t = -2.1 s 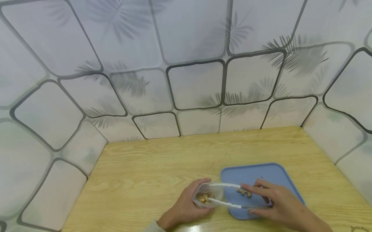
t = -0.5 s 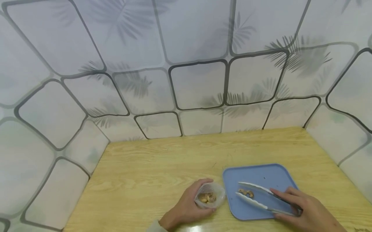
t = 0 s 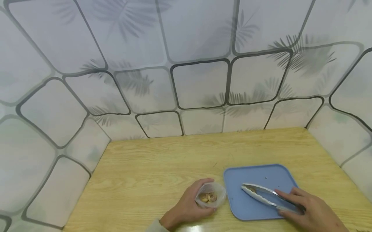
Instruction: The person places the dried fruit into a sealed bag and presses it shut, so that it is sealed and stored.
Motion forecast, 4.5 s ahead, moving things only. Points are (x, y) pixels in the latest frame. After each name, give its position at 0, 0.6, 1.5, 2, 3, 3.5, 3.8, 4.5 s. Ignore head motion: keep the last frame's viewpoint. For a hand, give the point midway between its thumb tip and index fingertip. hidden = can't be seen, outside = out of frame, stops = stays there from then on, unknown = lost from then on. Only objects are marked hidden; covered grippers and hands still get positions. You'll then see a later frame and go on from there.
white-tipped metal tongs: (275, 199) (273, 197) (262, 189) (249, 188) (239, 192) (251, 187) (260, 185) (287, 175)
small bunch of dried fruit: (252, 189) (249, 188) (236, 181) (223, 183) hidden hidden hidden hidden
right hand: (276, 202) (274, 201) (265, 192) (251, 191) (239, 193) (251, 187) (261, 185) (290, 174)

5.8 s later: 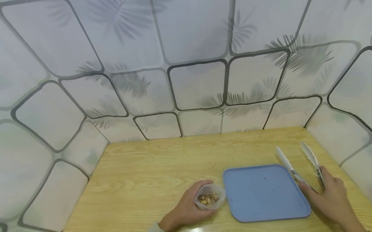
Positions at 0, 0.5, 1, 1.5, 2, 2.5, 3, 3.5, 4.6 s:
translucent zip bag: (210, 197) (210, 196) (207, 188) (207, 185) (211, 183) (211, 183) (219, 180) (225, 173) (221, 182)
left hand: (215, 195) (214, 194) (212, 186) (211, 183) (213, 178) (214, 179) (215, 181) (209, 182) (205, 201)
right hand: (310, 173) (287, 171) (262, 179) (242, 179) (225, 172) (227, 174) (235, 168) (244, 163) (239, 165)

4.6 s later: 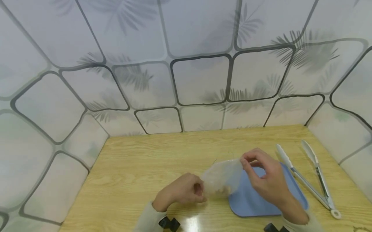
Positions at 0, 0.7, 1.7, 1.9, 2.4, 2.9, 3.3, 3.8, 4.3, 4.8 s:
translucent zip bag: (221, 178) (220, 173) (214, 169) (213, 170) (215, 173) (212, 174) (214, 174) (214, 178) (217, 180) (221, 181)
left hand: (205, 196) (203, 167) (195, 165) (194, 165) (194, 164) (192, 161) (195, 162) (198, 162) (200, 166) (203, 169)
right hand: (241, 161) (242, 161) (228, 177) (224, 184) (225, 184) (229, 188) (227, 180) (233, 167) stops

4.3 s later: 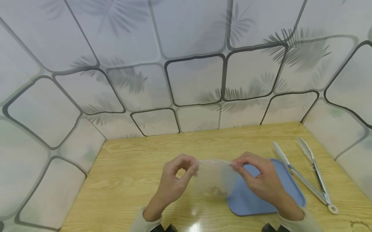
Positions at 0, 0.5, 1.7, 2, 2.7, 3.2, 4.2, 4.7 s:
translucent zip bag: (214, 179) (217, 180) (216, 185) (217, 188) (216, 190) (217, 191) (215, 190) (214, 187)
left hand: (197, 166) (200, 169) (209, 176) (209, 177) (214, 182) (215, 185) (203, 181) (192, 181)
right hand: (232, 167) (232, 167) (222, 177) (223, 179) (218, 182) (217, 184) (228, 178) (235, 174)

